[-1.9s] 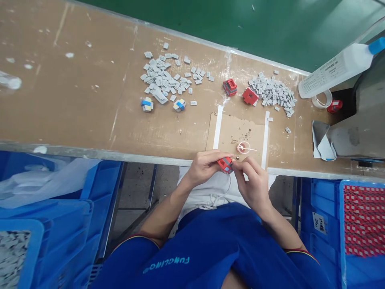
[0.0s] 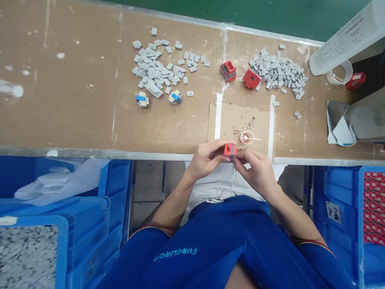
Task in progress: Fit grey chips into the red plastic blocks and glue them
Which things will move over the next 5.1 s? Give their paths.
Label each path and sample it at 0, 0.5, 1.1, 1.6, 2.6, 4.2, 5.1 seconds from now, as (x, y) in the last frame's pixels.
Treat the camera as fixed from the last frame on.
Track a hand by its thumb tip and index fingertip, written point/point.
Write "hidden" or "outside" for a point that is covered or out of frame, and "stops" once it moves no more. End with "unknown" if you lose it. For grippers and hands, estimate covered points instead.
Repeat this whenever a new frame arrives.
red plastic block: (230, 150) (228, 147) (229, 146) (225, 152) (226, 147) outside hidden
red plastic block: (228, 71) (228, 71) (228, 71) (228, 71) (228, 71) (233, 61) (220, 125)
left hand: (232, 158)/(236, 145) (230, 157)/(232, 143) (230, 159)/(231, 143) (229, 156)/(230, 147) (225, 154)/(229, 144) (246, 78)/(243, 75) (227, 132)/(223, 115)
right hand: (236, 157)/(235, 162) (236, 156)/(231, 159) (235, 155)/(234, 161) (235, 156)/(235, 163) (231, 156)/(235, 161) outside (337, 169)/(330, 165)

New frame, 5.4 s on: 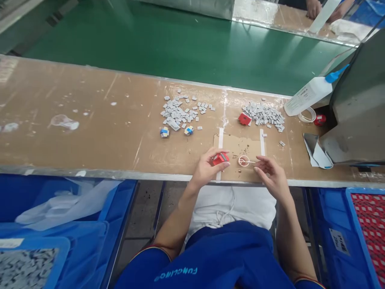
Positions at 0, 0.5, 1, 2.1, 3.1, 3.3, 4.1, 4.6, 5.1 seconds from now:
red plastic block: (220, 160) (223, 164) (227, 168) (229, 171) (227, 170) (226, 170) (226, 171) (225, 171) (228, 174)
thin white glue stick: (249, 161) (248, 161) (250, 159) (239, 166) (248, 162) stops
left hand: (231, 163)/(228, 154) (231, 171)/(228, 157) (235, 176)/(231, 166) (237, 175)/(232, 168) (232, 176)/(231, 164) (232, 177)/(231, 164) (228, 176)/(232, 161) (230, 177)/(231, 165) (233, 181)/(234, 169)
right hand: (254, 167)/(255, 160) (248, 161)/(244, 161) (253, 158)/(254, 161) (239, 167)/(240, 170) (271, 129)/(267, 128) (270, 125)/(267, 126) (271, 149)/(265, 153) (270, 150)/(266, 152) (236, 171)/(236, 173)

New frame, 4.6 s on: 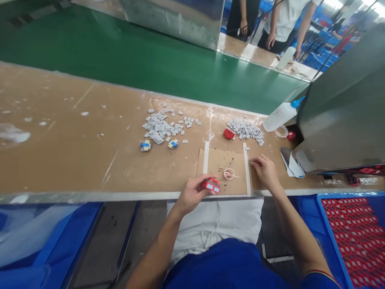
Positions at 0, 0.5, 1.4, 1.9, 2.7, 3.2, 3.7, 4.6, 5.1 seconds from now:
red plastic block: (211, 185) (214, 189) (215, 190) (214, 194) (214, 186) (217, 187) (216, 190) (217, 185) (218, 186)
left hand: (216, 191)/(216, 179) (219, 196)/(219, 183) (217, 194)/(220, 185) (218, 195)/(221, 188) (217, 195)/(220, 179) stops
right hand: (253, 162)/(250, 165) (221, 185)/(221, 187) (221, 186)/(224, 196) (222, 192)/(219, 197) (222, 190)/(218, 194) (224, 191)/(220, 193) stops

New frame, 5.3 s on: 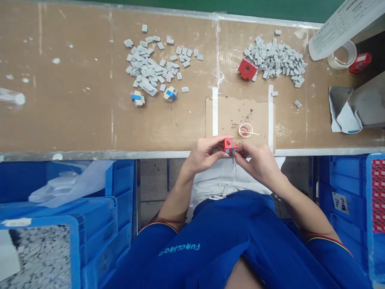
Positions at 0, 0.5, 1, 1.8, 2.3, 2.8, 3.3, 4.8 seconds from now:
red plastic block: (230, 145) (224, 144) (241, 154) (243, 153) (243, 153) (240, 154) (242, 151) (321, 164)
left hand: (230, 156)/(234, 140) (226, 157)/(224, 141) (234, 162)/(234, 146) (232, 158)/(241, 156) (232, 158)/(240, 156) (231, 156)/(238, 155) (234, 156)/(239, 155) (237, 118)/(243, 99)
right hand: (236, 153)/(235, 157) (229, 158)/(230, 147) (238, 159)/(240, 143) (237, 158)/(233, 144) (237, 157)/(234, 147) (235, 156)/(232, 149) (236, 156)/(233, 147) (324, 173)/(324, 176)

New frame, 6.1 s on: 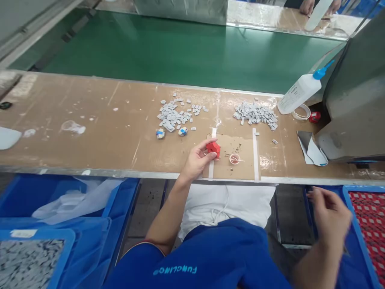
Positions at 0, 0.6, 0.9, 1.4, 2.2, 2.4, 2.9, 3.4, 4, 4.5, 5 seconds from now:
red plastic block: (213, 149) (214, 157) (211, 158) (218, 164) stops
thin white glue stick: (239, 161) (238, 161) (237, 159) (237, 156) (238, 161) (229, 161) (227, 162) (241, 158) (236, 160) stops
left hand: (219, 154)/(218, 141) (216, 162)/(216, 151) (215, 164)/(213, 155) (221, 170)/(221, 160) stops
right hand: (305, 187)/(302, 187) (241, 163)/(239, 162) (238, 160)/(234, 160) (239, 156)/(240, 160) (241, 161)/(246, 165) (233, 162)/(236, 166) (229, 164)/(232, 168) (243, 160)/(245, 161) (258, 130)/(255, 130) (252, 122)/(249, 124) (247, 123)/(244, 122)

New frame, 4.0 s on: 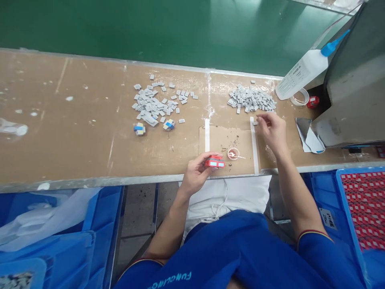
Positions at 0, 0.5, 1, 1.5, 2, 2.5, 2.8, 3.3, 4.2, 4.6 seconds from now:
red plastic block: (215, 161) (215, 162) (216, 163) (215, 163) (215, 167) (218, 172) (216, 174) (217, 171) (215, 166) (215, 168)
small grey chip: hidden hidden hidden (255, 123) (255, 151) (240, 169) (223, 171) hidden hidden hidden
left hand: (218, 168)/(219, 156) (218, 168)/(219, 157) (219, 169)/(219, 157) (218, 169)/(219, 156) (218, 173)/(221, 159) (218, 178)/(223, 160) (217, 179)/(221, 166) (220, 175)/(222, 163) (221, 177)/(220, 156) (219, 177)/(223, 162)
right hand: (258, 119)/(254, 120) (249, 110)/(245, 113) (243, 111)/(240, 110) (250, 124)/(251, 122) (256, 152)/(255, 152) (243, 169)/(242, 171) (225, 172)/(223, 173) (226, 170)/(227, 178) (224, 170)/(219, 170) (223, 172)/(219, 174)

